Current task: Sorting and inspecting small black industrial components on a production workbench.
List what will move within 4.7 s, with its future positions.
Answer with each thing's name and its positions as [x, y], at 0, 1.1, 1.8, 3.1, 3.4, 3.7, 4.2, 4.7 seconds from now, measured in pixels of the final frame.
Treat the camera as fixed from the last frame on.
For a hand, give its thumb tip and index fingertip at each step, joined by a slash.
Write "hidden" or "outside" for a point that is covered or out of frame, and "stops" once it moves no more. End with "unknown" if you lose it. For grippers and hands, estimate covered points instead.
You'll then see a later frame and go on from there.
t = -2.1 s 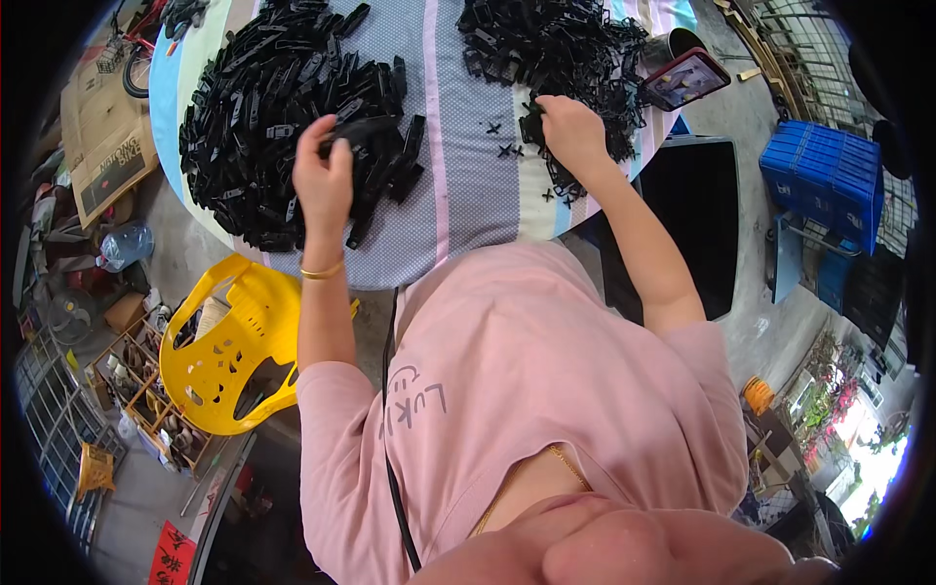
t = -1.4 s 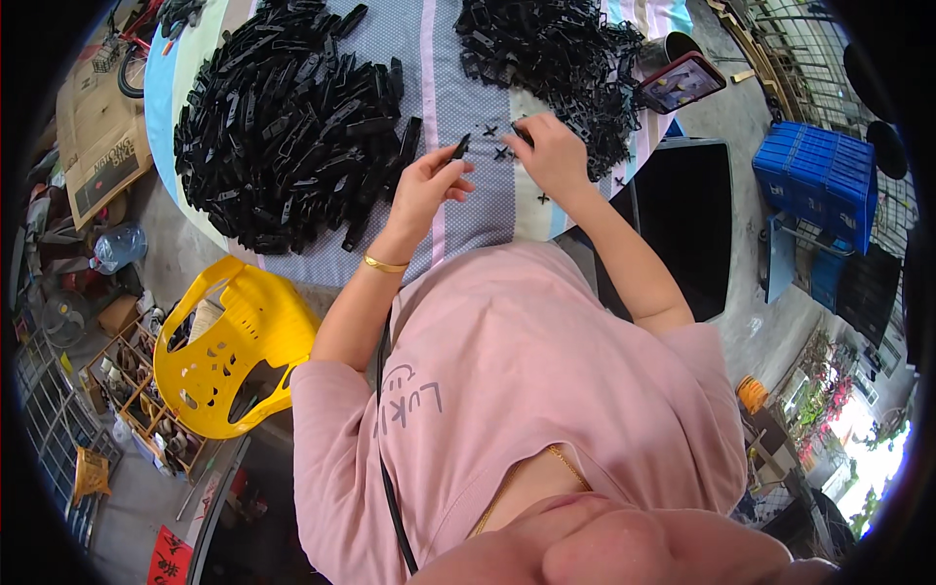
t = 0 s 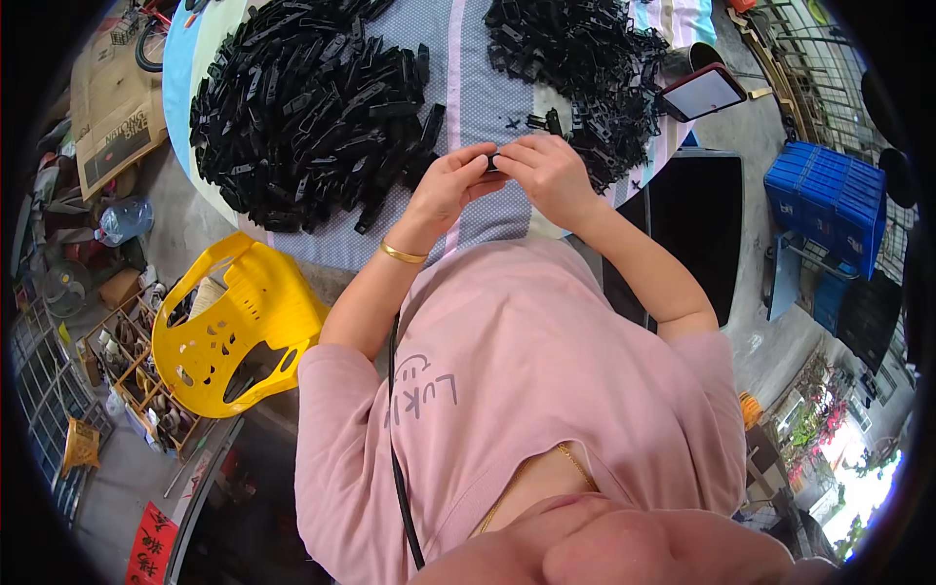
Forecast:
long black plastic clip: hidden hidden hidden [482, 145] [479, 142] [495, 149] [494, 166] [489, 168]
small black plastic insert: hidden [536, 123] [536, 123] [535, 124] [521, 119] [505, 144] hidden hidden
left hand: [481, 158]/[496, 149] [483, 161]/[498, 150] [488, 178]/[491, 148] [479, 130]/[492, 135] [467, 137]/[478, 132] [478, 143]/[492, 139] [480, 154]/[500, 154] [479, 156]/[498, 150]
right hand: [516, 172]/[503, 160] [517, 179]/[509, 159] [507, 184]/[498, 167] [537, 131]/[536, 115] [531, 128]/[522, 115] [520, 146]/[511, 139] [511, 161]/[507, 153] [499, 164]/[504, 160]

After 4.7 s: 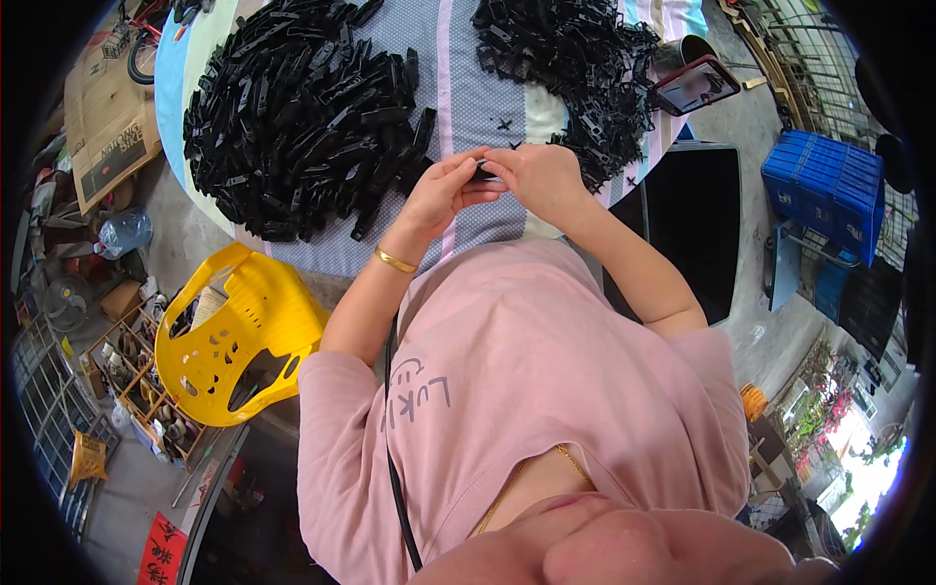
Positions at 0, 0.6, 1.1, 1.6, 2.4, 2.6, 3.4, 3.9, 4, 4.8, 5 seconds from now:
long black plastic clip: [483, 171] [481, 154] [483, 161] [481, 168] [471, 174] [395, 141] hidden hidden hidden hidden hidden
small black plastic clip lever: hidden [542, 77] [489, 154] hidden hidden hidden hidden hidden hidden hidden hidden
left hand: [471, 159]/[490, 153] [455, 146]/[475, 141] [469, 150]/[482, 141] [473, 159]/[479, 145] [461, 180]/[470, 151] [390, 139]/[389, 121] [486, 143]/[488, 118] [472, 151]/[478, 143] [470, 151]/[476, 143] stops
right hand: [492, 167]/[497, 163] [541, 83]/[537, 66] [501, 155]/[494, 143] [495, 167]/[491, 158] [488, 183]/[475, 169] [528, 109]/[523, 98] [500, 139]/[489, 130] [533, 98]/[522, 87] [528, 98]/[517, 84] [512, 154]/[499, 144] [510, 159]/[497, 148]

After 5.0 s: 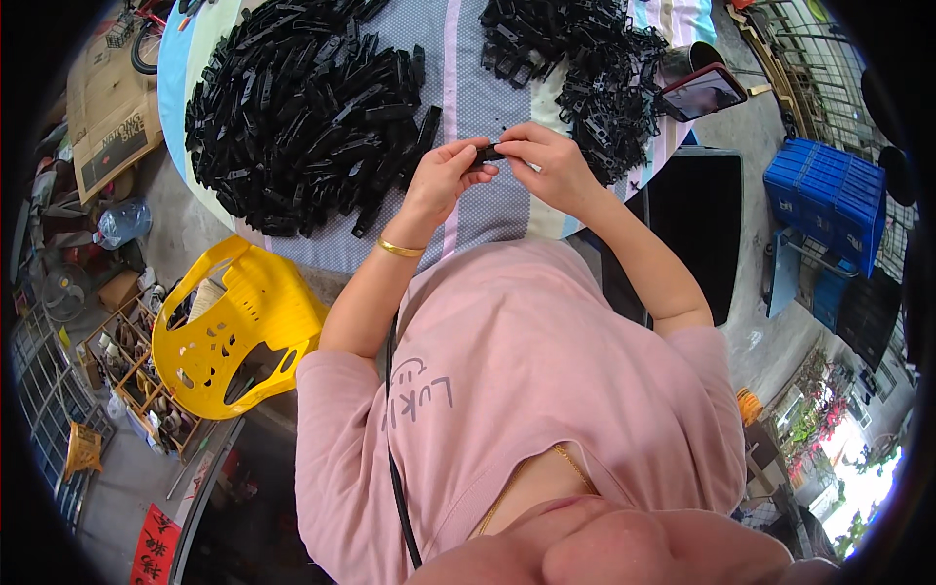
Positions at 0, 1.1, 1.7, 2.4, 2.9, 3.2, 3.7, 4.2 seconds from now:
long black plastic clip: [484, 155] [468, 147] [483, 153] [483, 161] [373, 117] hidden hidden hidden
small black plastic clip lever: hidden [498, 111] [487, 148] hidden hidden hidden hidden hidden
left hand: [470, 146]/[487, 143] [450, 148]/[460, 138] [468, 149]/[479, 138] [479, 165]/[482, 143] [353, 134]/[349, 116] [358, 131]/[348, 107] [484, 170]/[487, 167] [476, 162]/[485, 160]
right hand: [515, 159]/[502, 148] [499, 123]/[500, 112] [497, 148]/[495, 143] [494, 167]/[498, 159] [532, 79]/[552, 68] [537, 95]/[548, 84] [554, 165]/[563, 145] [557, 119]/[559, 117]

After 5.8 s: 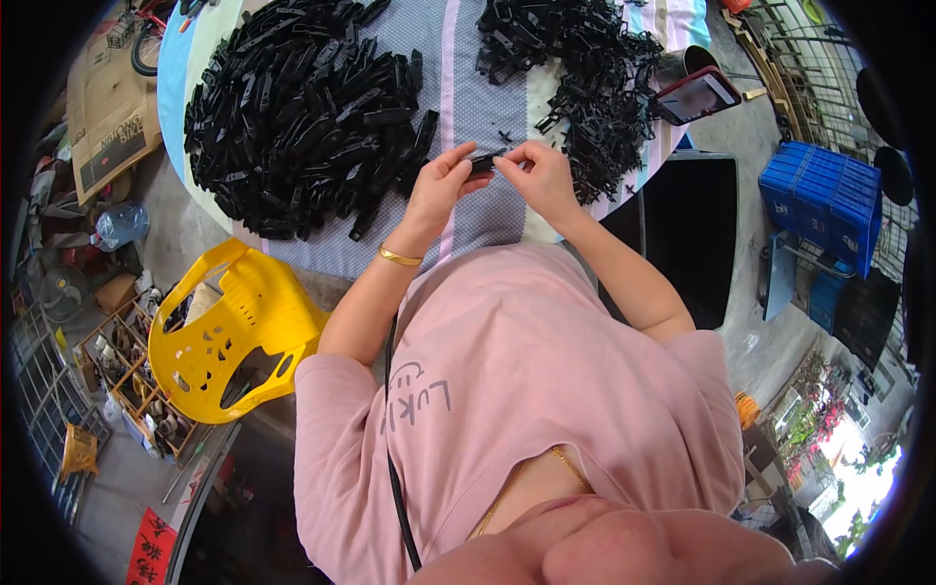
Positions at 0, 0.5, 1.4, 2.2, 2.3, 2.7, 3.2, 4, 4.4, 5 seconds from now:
long black plastic clip: [481, 162] [469, 166] [480, 170] [463, 173] [428, 156] hidden hidden hidden hidden hidden
left hand: [468, 161]/[477, 148] [449, 165]/[456, 154] [470, 166]/[475, 150] [453, 172]/[457, 150] [416, 155]/[418, 135] [325, 132]/[318, 115] [541, 144]/[555, 114] [533, 130]/[540, 116] [534, 123]/[533, 112] [485, 178]/[482, 156]
right hand: [501, 159]/[510, 157] [513, 81]/[512, 73] [490, 169]/[497, 161] [488, 172]/[492, 178] [525, 131]/[526, 133] [608, 173]/[636, 125] [573, 124]/[588, 99] [592, 148]/[606, 116] [580, 151]/[584, 128] [560, 174]/[561, 154]

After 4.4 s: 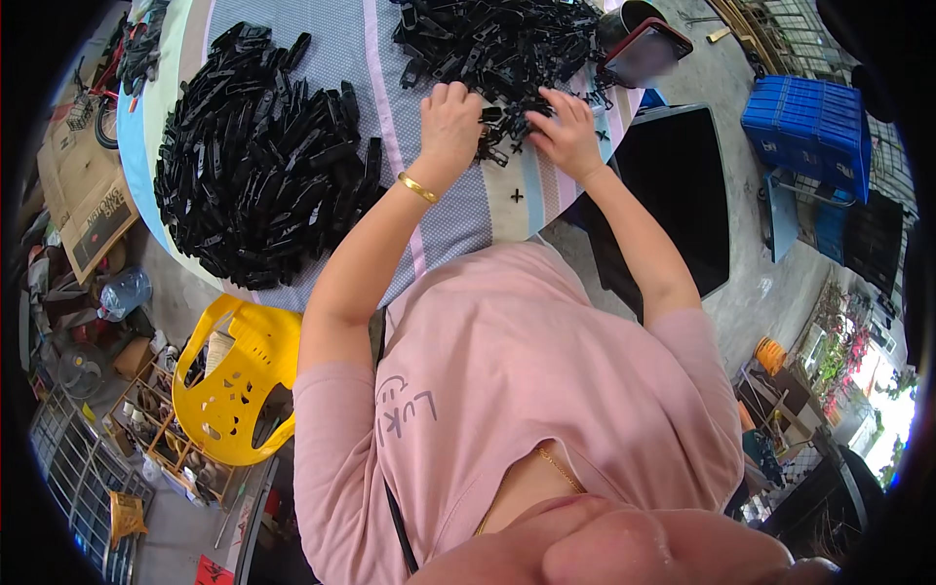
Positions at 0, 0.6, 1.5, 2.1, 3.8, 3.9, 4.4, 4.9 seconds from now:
long black plastic clip: hidden [437, 192] [454, 190] [433, 198] [413, 177] [413, 177] [407, 186] [407, 185]
left hand: [480, 123]/[475, 113] [441, 191]/[435, 169] [438, 181]/[458, 175] [425, 193]/[440, 175] [400, 176]/[411, 160] [401, 176]/[411, 160] [416, 181]/[415, 161] [391, 189]/[389, 161]
right hand: [535, 139]/[534, 116] [518, 168]/[515, 148] [476, 194]/[472, 185] [456, 185]/[442, 176] [432, 184]/[415, 168] [432, 185]/[415, 168] [430, 193]/[413, 174] [437, 173]/[423, 164]

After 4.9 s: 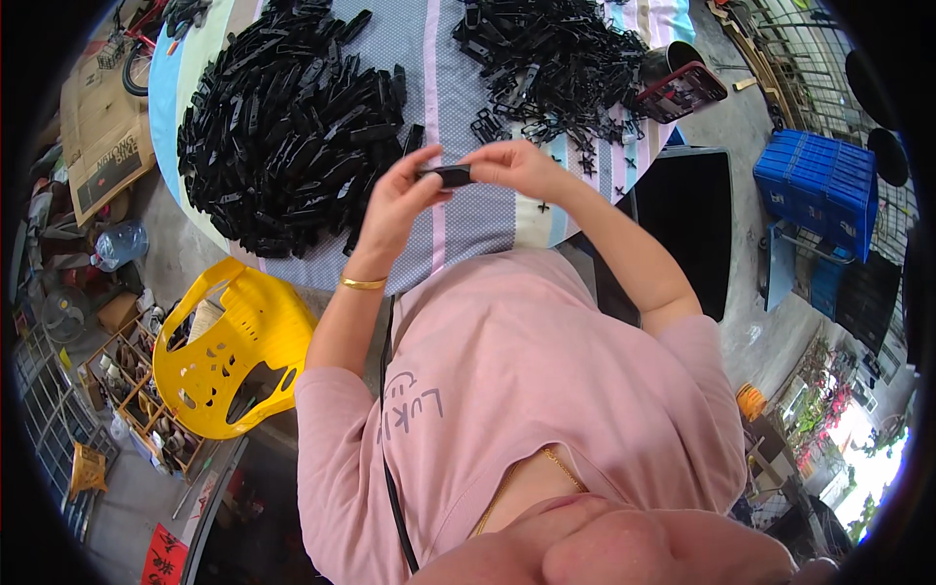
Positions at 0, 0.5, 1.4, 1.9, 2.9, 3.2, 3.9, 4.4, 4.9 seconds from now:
small black plastic insert: hidden hidden [475, 130] [476, 144] [473, 161] [476, 164] hidden hidden hidden
small black plastic clip lever: hidden hidden hidden hidden hidden hidden [475, 147] [477, 156] [468, 171]
left hand: [432, 175]/[433, 148] [302, 132]/[286, 118] [442, 171]/[453, 159] [434, 159]/[446, 150] [443, 175]/[445, 155] [443, 172]/[449, 157] [439, 157]/[448, 144] [441, 162]/[453, 149] [451, 172]/[448, 148]
right hand: [477, 169]/[464, 158] [530, 87]/[522, 74] [482, 145]/[475, 122] [486, 141]/[488, 139] [468, 132]/[480, 127] [480, 50]/[484, 43] [473, 157]/[475, 155] [472, 173]/[480, 170] [472, 179]/[466, 159]

